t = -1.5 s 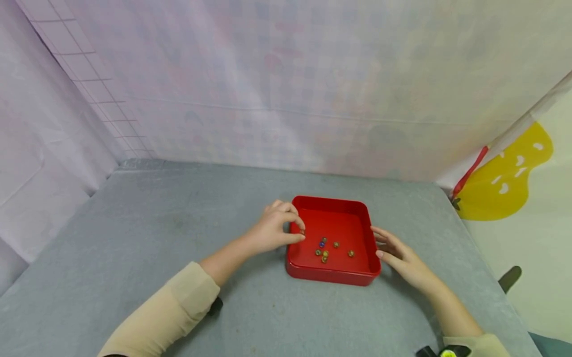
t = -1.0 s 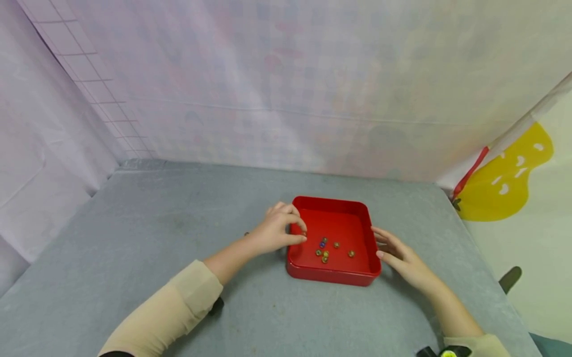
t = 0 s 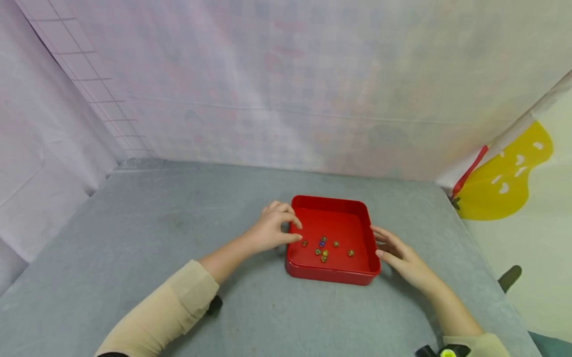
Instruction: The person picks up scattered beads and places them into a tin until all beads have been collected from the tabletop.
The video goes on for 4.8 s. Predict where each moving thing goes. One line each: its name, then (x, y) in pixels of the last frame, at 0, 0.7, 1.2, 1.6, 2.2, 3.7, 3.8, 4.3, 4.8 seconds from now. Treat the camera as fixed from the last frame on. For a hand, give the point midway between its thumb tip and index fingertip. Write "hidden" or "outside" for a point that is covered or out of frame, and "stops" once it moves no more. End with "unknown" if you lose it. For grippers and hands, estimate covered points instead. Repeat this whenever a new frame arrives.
left hand: (309, 232) (300, 231) (285, 233) (274, 233) (263, 232) stops

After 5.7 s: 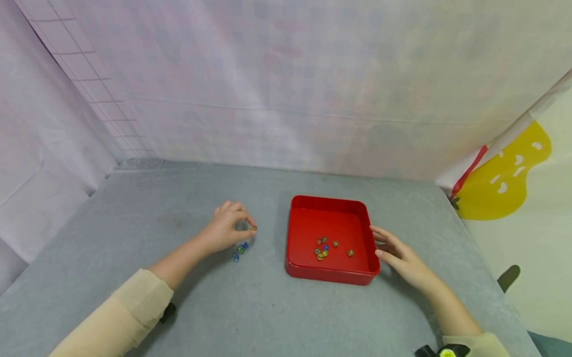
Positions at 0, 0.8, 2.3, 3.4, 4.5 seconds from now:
amber glass bead: (254, 228) (263, 225) (294, 224) (306, 232) (311, 243)
left hand: (265, 231) (273, 228) (303, 227) (314, 234) (314, 234)

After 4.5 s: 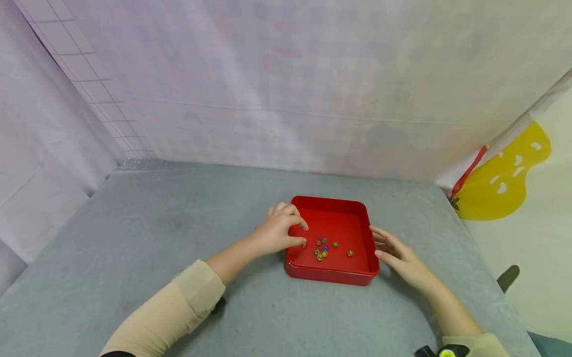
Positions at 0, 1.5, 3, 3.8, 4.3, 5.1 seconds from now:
left hand: (314, 235) (299, 231) (266, 235) (253, 242) (249, 251) (248, 257)

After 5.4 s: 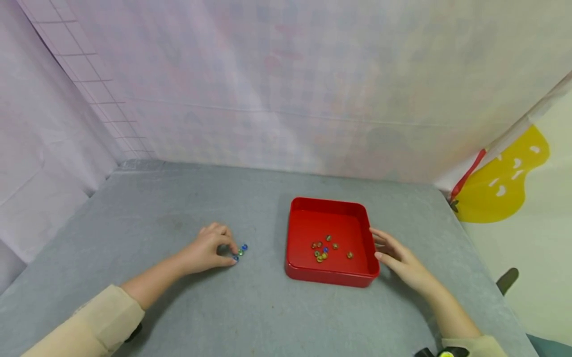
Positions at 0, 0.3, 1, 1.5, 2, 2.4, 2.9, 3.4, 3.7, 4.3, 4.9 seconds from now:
blue glass bead: (235, 258) (235, 259) (235, 255) (237, 253) (240, 249) (245, 243) (257, 235) (267, 229) (272, 229) (287, 230) (299, 233)
left hand: (246, 258) (247, 259) (247, 256) (249, 255) (252, 250) (258, 245) (268, 237) (277, 232) (282, 230) (297, 231) (309, 234)

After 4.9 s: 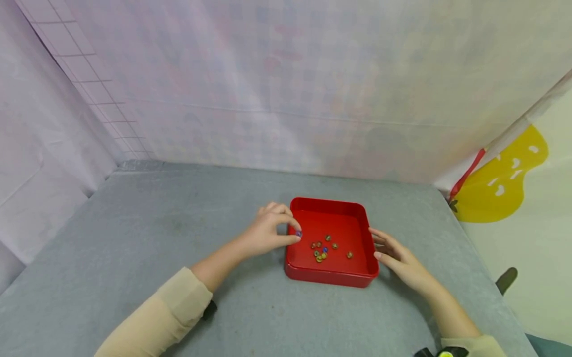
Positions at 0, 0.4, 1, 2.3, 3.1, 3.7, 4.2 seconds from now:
blue glass bead: (299, 233) (304, 236) (304, 238) (301, 239) (310, 251) stops
left hand: (308, 234) (313, 236) (313, 239) (310, 240) (309, 237) (303, 234) (290, 236)

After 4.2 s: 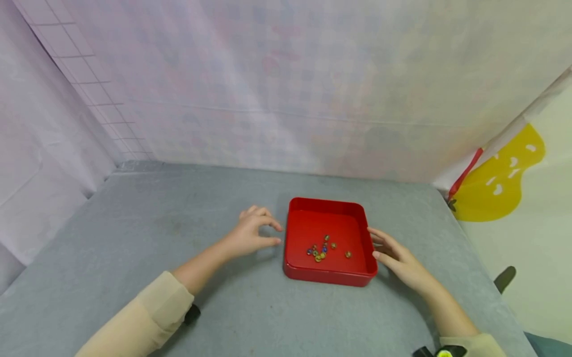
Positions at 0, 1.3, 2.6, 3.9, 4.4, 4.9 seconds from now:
left hand: (289, 235) (263, 244) (251, 252) (250, 251) (251, 247) (251, 243)

